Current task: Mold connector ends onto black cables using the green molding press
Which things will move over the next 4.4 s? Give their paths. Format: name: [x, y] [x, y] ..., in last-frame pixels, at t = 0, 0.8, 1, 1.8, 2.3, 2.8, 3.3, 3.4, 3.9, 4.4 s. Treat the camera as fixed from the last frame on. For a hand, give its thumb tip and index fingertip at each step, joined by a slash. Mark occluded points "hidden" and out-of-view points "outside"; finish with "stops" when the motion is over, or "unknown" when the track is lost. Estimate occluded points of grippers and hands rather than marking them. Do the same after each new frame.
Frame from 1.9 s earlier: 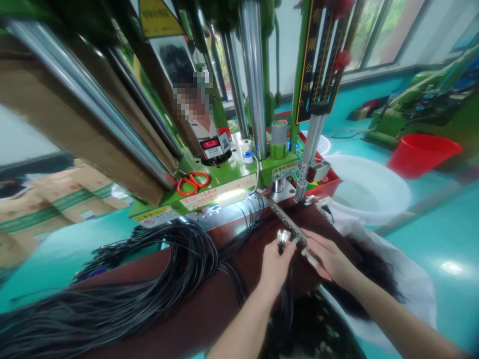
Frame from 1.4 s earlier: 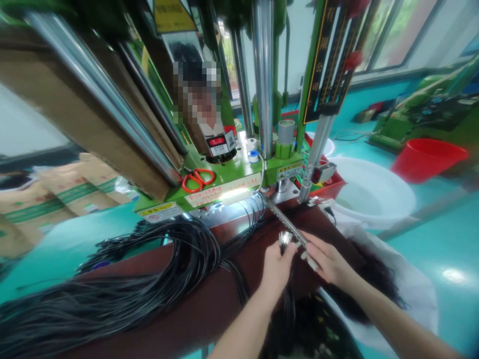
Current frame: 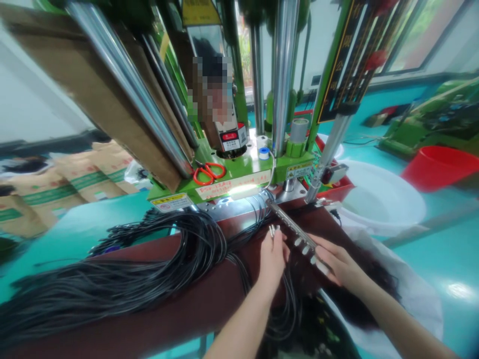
metal connector jig bar: [299, 232] [296, 234] [299, 235] [295, 241] [295, 241] [295, 245] [295, 250] [298, 255] [292, 245] [304, 244]
left hand: [284, 231]/[290, 242] [281, 230]/[284, 240] [277, 229]/[277, 241] [280, 233]/[279, 249] [270, 235]/[271, 258] [271, 236]/[267, 261] [280, 251]/[274, 269] [280, 260]/[273, 272] [275, 239]/[277, 239] [283, 213]/[284, 214]

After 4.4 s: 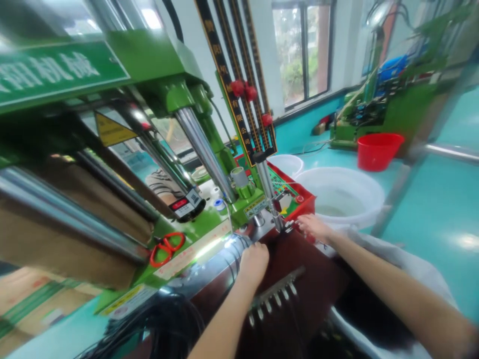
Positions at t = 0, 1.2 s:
left hand: [259, 253]/[262, 253] [274, 244]/[277, 245]

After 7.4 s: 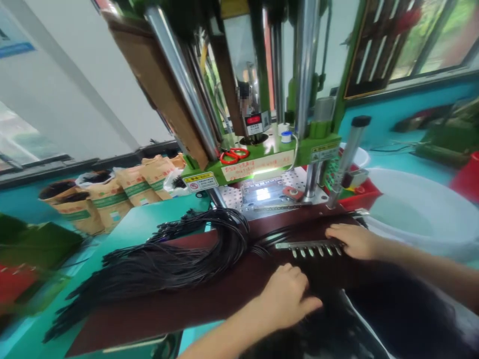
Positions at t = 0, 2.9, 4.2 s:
metal connector jig bar: [308, 244] [270, 188] hidden
bunch of black cables with silver plugs: [318, 274] [274, 212] [275, 210]
left hand: [322, 300]/[315, 295] [260, 188]/[256, 189] [263, 188]/[264, 186]
right hand: [345, 242]/[329, 242] [274, 185]/[274, 183] [269, 187]/[267, 189]

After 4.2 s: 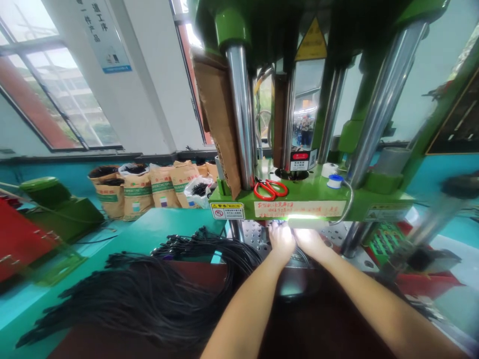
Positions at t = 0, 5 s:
bunch of black cables with silver plugs: [298, 261] [311, 286]
right hand: [295, 229]/[291, 229] outside

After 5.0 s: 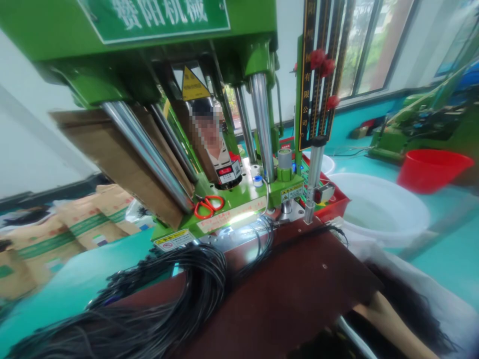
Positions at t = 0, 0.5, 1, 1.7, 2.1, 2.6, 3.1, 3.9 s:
metal connector jig bar: hidden hidden hidden hidden hidden hidden [273, 225] [299, 239]
bunch of black cables with silver plugs: [311, 231] [311, 231] [311, 231] [327, 292] [298, 308] [311, 304] [285, 282] [308, 297]

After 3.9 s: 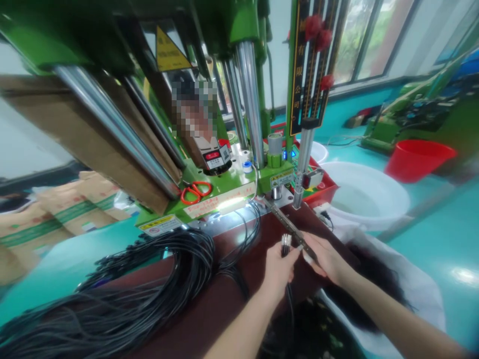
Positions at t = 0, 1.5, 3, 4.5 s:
metal connector jig bar: [286, 223] [284, 228] [284, 235] [280, 240]
bunch of black cables with silver plugs: [288, 274] [284, 274] [278, 281] [274, 283]
left hand: [302, 245]/[293, 254] [289, 241]/[286, 250] [277, 237]/[277, 247] [261, 231]/[262, 243]
right hand: [303, 233]/[292, 235] [298, 244]/[290, 234] [300, 244]/[290, 239] [299, 251]/[288, 242]

